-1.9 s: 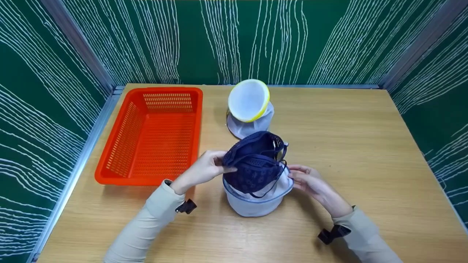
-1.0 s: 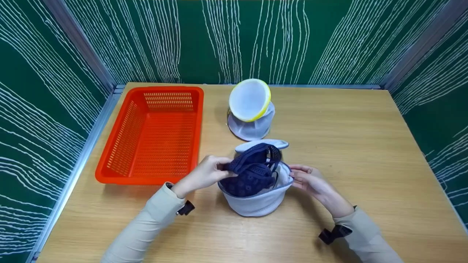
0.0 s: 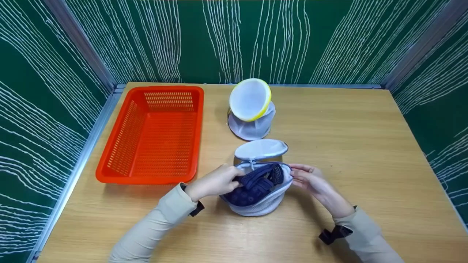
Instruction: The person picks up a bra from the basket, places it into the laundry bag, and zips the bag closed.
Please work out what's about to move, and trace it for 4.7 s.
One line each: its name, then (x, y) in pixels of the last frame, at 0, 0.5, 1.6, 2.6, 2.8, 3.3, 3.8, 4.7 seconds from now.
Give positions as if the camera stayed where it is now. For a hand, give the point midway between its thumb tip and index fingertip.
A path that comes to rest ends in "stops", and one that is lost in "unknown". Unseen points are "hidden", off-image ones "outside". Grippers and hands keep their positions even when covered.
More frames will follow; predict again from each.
navy blue lace bra: (254, 185) (257, 187) (262, 185) (262, 181) (263, 179) (264, 180) (266, 178) (260, 185)
white mesh laundry bag with blue trim: (259, 196) (260, 193) (261, 188) stops
left hand: (250, 181) (253, 185) (263, 182) (260, 187) (262, 186) (262, 181) (267, 183) (243, 177)

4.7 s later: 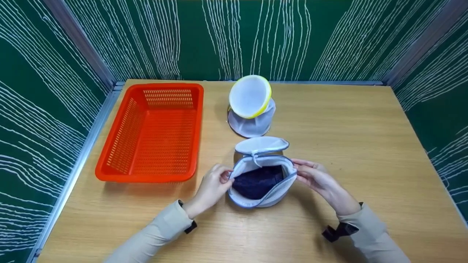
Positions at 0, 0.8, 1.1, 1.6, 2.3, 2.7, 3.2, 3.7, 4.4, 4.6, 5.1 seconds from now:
left hand: (243, 175) (238, 176) (236, 170) (239, 169) (241, 138) (243, 138) (249, 147) (252, 146) (250, 136) stops
right hand: (302, 163) (305, 162) (308, 162) (310, 163) (308, 148) (306, 145) (301, 146) (302, 147) (304, 140) (306, 135) (309, 129)

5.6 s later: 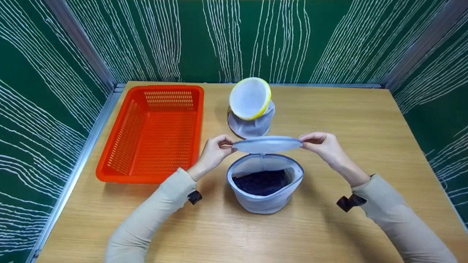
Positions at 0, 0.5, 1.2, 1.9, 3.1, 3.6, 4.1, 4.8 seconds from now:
left hand: (245, 146) (244, 155) (245, 163) (258, 152) (266, 159) (267, 163) (268, 165) (267, 167)
right hand: (308, 141) (306, 154) (305, 161) (303, 149) (284, 146) (277, 151) (275, 157) (278, 158)

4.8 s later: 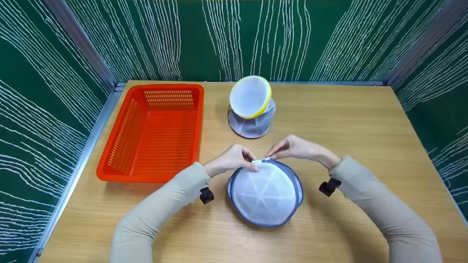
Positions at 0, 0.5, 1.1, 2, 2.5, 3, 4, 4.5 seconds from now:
white mesh laundry bag with blue trim: (265, 193) (265, 193) (257, 187) (250, 182) (250, 181) (249, 181) stops
left hand: (268, 165) (267, 166) (254, 162) (243, 159) (250, 150) (269, 148) (272, 159) (264, 154)
right hand: (278, 156) (278, 158) (285, 156) stops

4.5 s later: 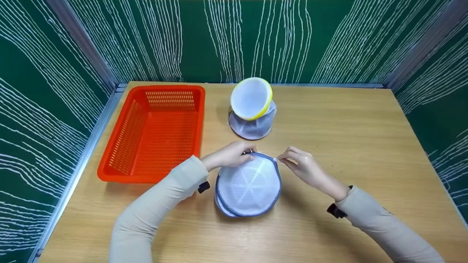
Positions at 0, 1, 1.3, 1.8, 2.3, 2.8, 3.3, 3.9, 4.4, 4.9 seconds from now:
white mesh laundry bag with blue trim: (248, 185) (252, 179) (253, 177) (253, 179) (251, 176) (251, 176) (251, 180) (252, 187) (253, 176) (252, 173)
left hand: (265, 155) (248, 149) (243, 151) (242, 154) (245, 145) (272, 141) (280, 151) (273, 157) (255, 148) (241, 149)

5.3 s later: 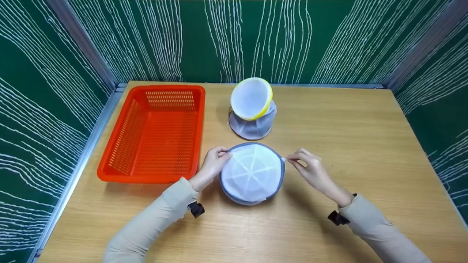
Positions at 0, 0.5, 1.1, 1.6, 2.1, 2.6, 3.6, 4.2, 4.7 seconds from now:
left hand: (240, 151) (247, 143) (272, 140) (286, 147) (283, 153) (275, 155) (251, 145) (244, 149) (240, 150)

